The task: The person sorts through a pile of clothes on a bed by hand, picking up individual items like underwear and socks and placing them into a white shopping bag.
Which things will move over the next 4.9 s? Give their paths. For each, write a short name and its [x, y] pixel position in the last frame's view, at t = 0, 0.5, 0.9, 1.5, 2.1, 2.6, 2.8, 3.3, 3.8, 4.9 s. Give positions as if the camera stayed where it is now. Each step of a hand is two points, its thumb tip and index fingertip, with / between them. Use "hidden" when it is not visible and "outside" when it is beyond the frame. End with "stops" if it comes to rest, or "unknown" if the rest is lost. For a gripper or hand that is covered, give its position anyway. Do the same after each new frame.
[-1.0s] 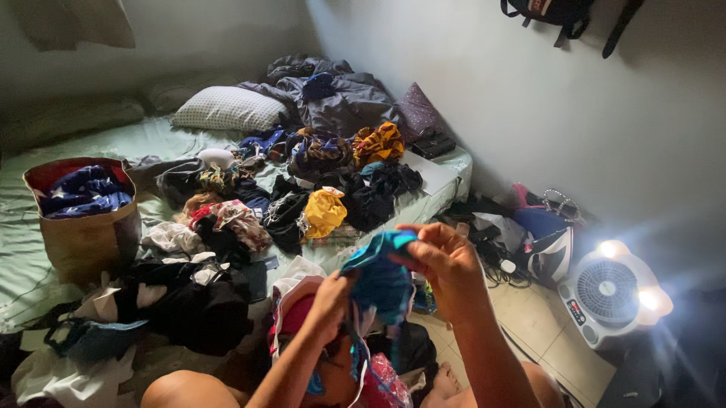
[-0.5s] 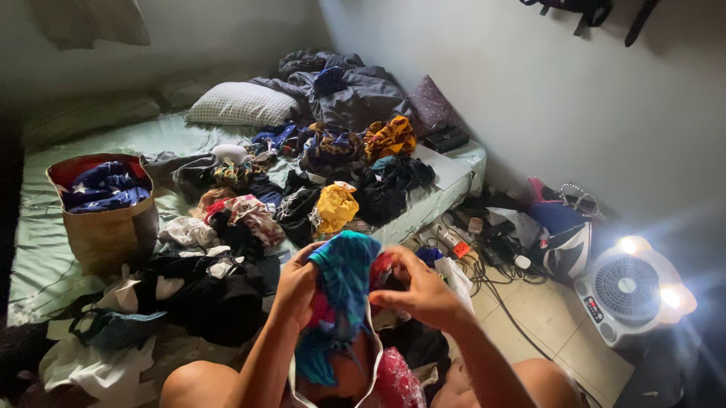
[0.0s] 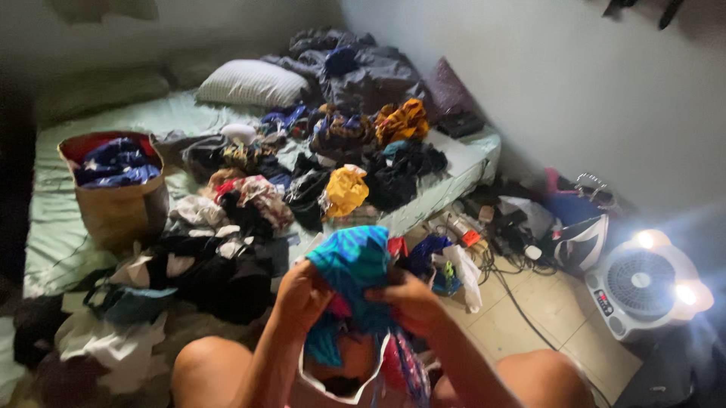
teal blue underwear: [349, 278] [351, 305] [324, 297] [324, 298] [324, 291] [326, 308] [322, 314] [332, 339] [345, 355] [351, 301]
white shopping bag: [344, 357] [344, 357] [344, 357] [344, 357] [344, 357] [346, 327] [345, 335] [350, 331] [336, 330] [336, 330]
left hand: [325, 257]/[339, 244] [343, 301]/[355, 275] [315, 293]/[318, 290] [316, 307]/[313, 308] [336, 321]/[331, 315] [316, 303]/[314, 302] [318, 332]/[311, 331] [310, 328]/[312, 315] [342, 357]/[339, 342] [384, 262]/[387, 265]
right hand: [370, 295]/[357, 276] [359, 293]/[351, 290] [355, 321]/[353, 320] [341, 335]/[337, 327] [329, 301]/[328, 307] [339, 337]/[351, 326] [327, 341]/[330, 344] [335, 356]/[332, 352] [342, 348]/[344, 340] [385, 274]/[388, 279]

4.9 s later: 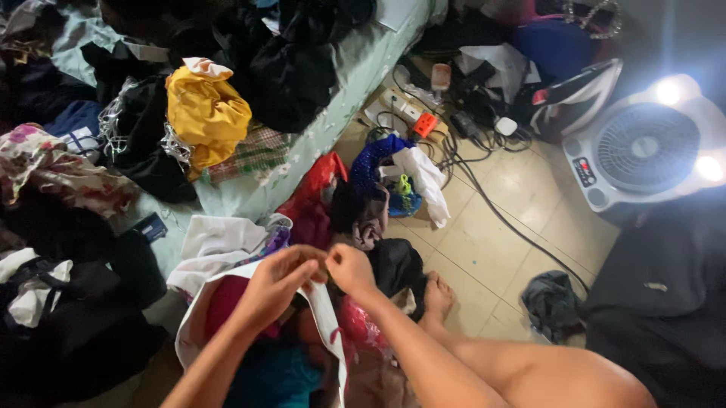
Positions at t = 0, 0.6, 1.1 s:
small black garment: [345, 206] [344, 197] [259, 204]
left hand: [320, 271]/[326, 266] [279, 246]/[285, 240] [258, 226]/[237, 201]
right hand: [326, 251]/[333, 256] [342, 209]/[345, 200] [302, 205]/[301, 194]

